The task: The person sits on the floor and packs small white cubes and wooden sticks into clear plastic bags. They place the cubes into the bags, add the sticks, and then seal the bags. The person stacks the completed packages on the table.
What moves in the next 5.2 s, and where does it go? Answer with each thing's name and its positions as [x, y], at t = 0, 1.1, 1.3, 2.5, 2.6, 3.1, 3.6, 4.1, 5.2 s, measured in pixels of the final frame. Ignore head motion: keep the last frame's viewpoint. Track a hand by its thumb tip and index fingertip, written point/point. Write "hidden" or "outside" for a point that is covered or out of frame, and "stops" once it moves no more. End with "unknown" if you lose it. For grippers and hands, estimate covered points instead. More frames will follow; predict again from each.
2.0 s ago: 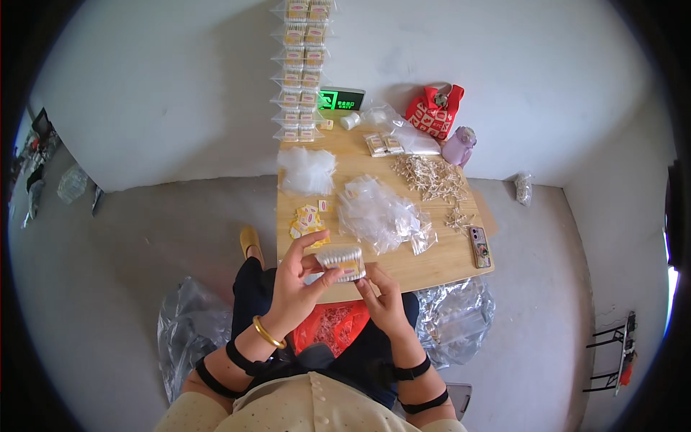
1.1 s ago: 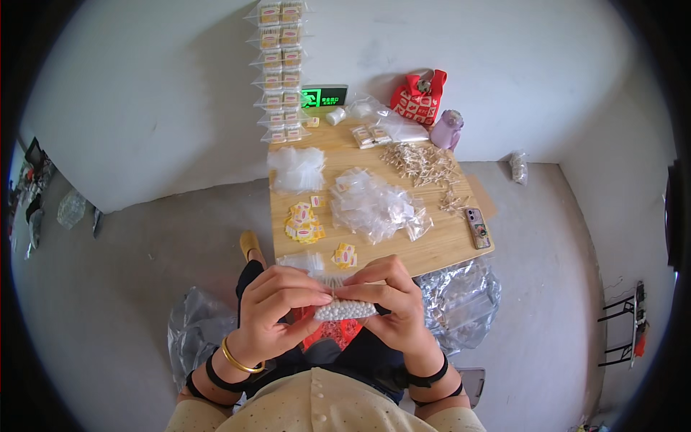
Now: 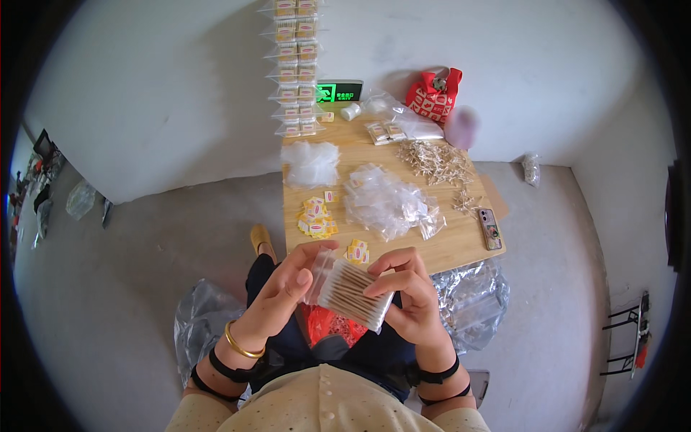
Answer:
bundle of cotton swabs: [354, 293] [305, 242] [314, 251] [333, 256] [340, 259] [346, 261] [365, 259] [398, 253] [368, 266]
clear plastic bag: [348, 291] [307, 244] [317, 253] [341, 256] [344, 259] [346, 261] [357, 257] [347, 237] [310, 256]
left hand: [313, 273]/[331, 243] [314, 258]/[311, 236] [318, 258]/[314, 239] [317, 238]/[323, 254] [330, 241]/[328, 251] [343, 244]/[331, 256] [354, 242]/[348, 261] [330, 220]/[329, 241] [356, 262]/[361, 266]
right hand: [375, 300]/[368, 288] [344, 274]/[344, 261] [342, 270]/[343, 266] [374, 252]/[362, 254] [373, 247]/[365, 246] [373, 248]/[367, 250] [396, 243]/[382, 250] [421, 240]/[408, 245] [385, 248]/[376, 257]

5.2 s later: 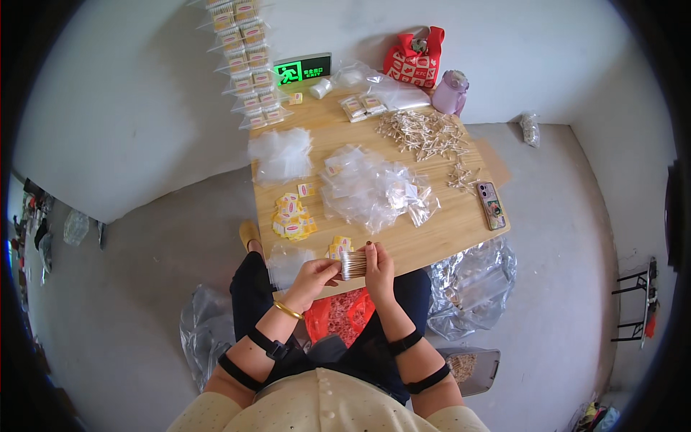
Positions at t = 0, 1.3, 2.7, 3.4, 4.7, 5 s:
bundle of cotton swabs: [355, 262] [430, 165] [413, 127] stops
yellow paper label: [336, 274] [339, 257] [341, 251] stops
clear plastic bag: hidden hidden hidden hidden [362, 200] [337, 206]
left hand: [338, 264]/[346, 266] [330, 257]/[327, 255] [274, 260]/[268, 246] [285, 257]/[281, 253] [322, 289]/[312, 258] [316, 264]/[292, 233]
right hand: [370, 244]/[362, 254] [445, 150]/[438, 159] [330, 284]/[329, 275] [309, 256]/[309, 257] [362, 208]/[362, 201] [356, 224]/[351, 216]

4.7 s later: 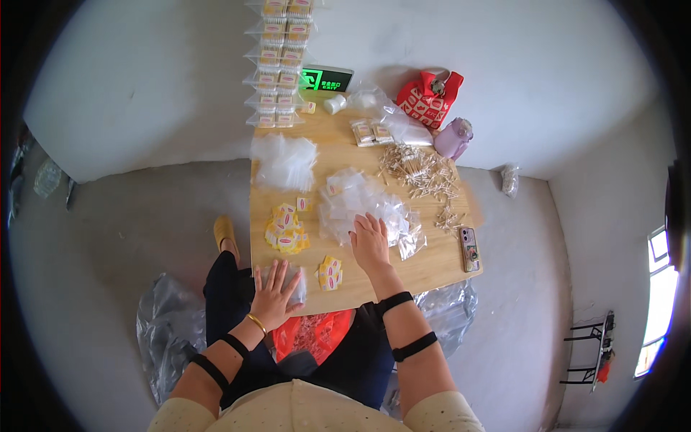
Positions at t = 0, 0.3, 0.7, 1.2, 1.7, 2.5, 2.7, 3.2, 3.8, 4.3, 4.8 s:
clear plastic bag: [356, 225] [338, 229] [321, 272] [314, 282] [317, 285] [346, 270] [342, 258] [314, 258] [275, 277] [280, 279] [281, 285]
yellow paper label: hidden [334, 231] [316, 273] [316, 279] [327, 279] [350, 279] [357, 272] [326, 273] [329, 270] stops
left hand: [303, 305]/[298, 273] [307, 282]/[286, 246] [307, 274]/[304, 265] [318, 291]/[306, 287] [316, 299]/[312, 289] [348, 265]/[331, 265] [346, 258]/[330, 259] [306, 250]/[300, 258] [254, 267]/[254, 271] [268, 281]/[265, 280] [294, 314]/[284, 282]
right hand: [355, 233]/[355, 226] [354, 250]/[350, 241] [344, 276]/[341, 276] [318, 291]/[323, 294] [328, 291]/[338, 291] [348, 281]/[344, 269] [348, 279]/[342, 264] [337, 281]/[328, 278] [335, 275]/[339, 272] [289, 304]/[286, 281] [306, 288]/[300, 271]

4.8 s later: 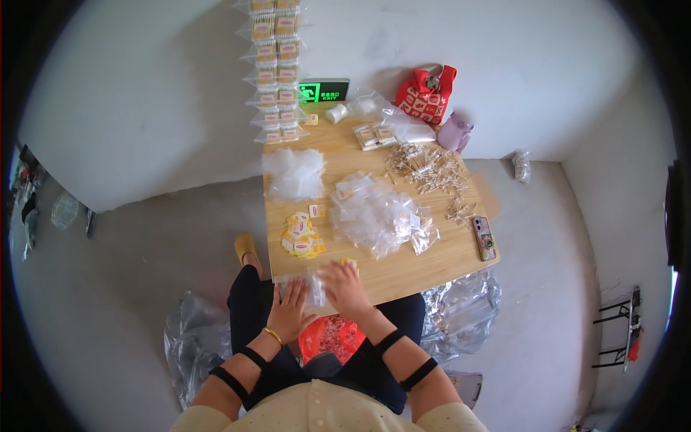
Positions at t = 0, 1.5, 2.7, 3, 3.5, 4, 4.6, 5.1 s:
clear plastic bag: hidden [328, 278] [334, 278] [327, 279] [324, 282] [326, 284] [324, 285] [304, 286]
yellow paper label: hidden [320, 276] [330, 279] [330, 281] [331, 281] [339, 284] [345, 278] [346, 274]
left hand: [317, 317]/[305, 286] [310, 282]/[306, 266] [329, 277]/[323, 276] [330, 279]/[324, 278] [330, 285]/[327, 281] [331, 286]/[325, 286] [328, 285]/[323, 286] [301, 288]/[298, 290]
right hand: [327, 291]/[320, 275] [352, 279]/[341, 281] [350, 283]/[346, 282] [344, 287]/[342, 284] [341, 286]/[338, 287] [345, 285]/[342, 288] [348, 283]/[343, 287] [324, 279]/[327, 280]

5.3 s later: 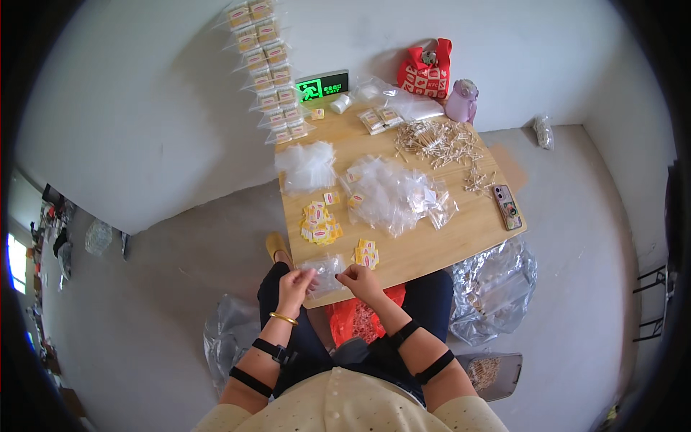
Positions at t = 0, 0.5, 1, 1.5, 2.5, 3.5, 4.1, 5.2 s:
clear plastic bag: hidden hidden hidden hidden [366, 231] [347, 214] [325, 252] [326, 274]
left hand: [313, 271]/[315, 277] [345, 301]/[336, 273] unknown
right hand: [336, 276]/[343, 279] [356, 252]/[363, 239] [356, 238]/[358, 215] [356, 241]/[353, 216] [373, 235]/[375, 233] [362, 221]/[358, 214] [342, 256]/[340, 243] [382, 218]/[390, 202]

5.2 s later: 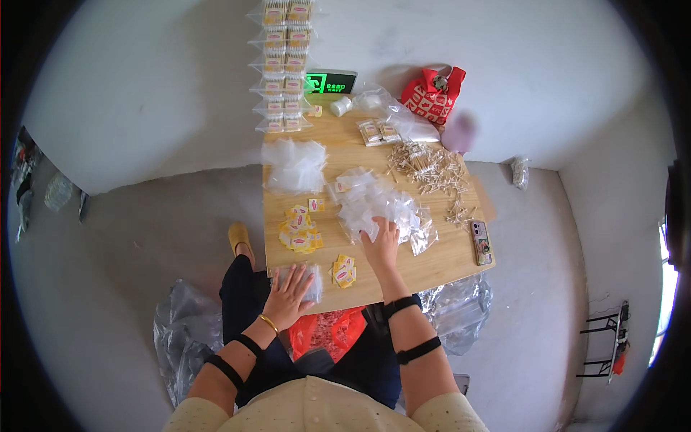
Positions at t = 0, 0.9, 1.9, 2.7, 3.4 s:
clear plastic bag: [299, 283] [306, 295] hidden hidden hidden
clear plastic bag: [369, 227] [308, 275] [301, 283] stops
clear plastic bag: hidden hidden [369, 219] [353, 235] [315, 261]
left hand: [313, 303]/[311, 276] [295, 263]/[306, 262] [318, 304]/[310, 272] [335, 276]/[321, 245] [298, 256]/[295, 264]
right hand: [364, 234]/[376, 220] [326, 282]/[326, 274] [364, 228]/[375, 223] [367, 243]/[364, 243] [339, 255]/[335, 252]

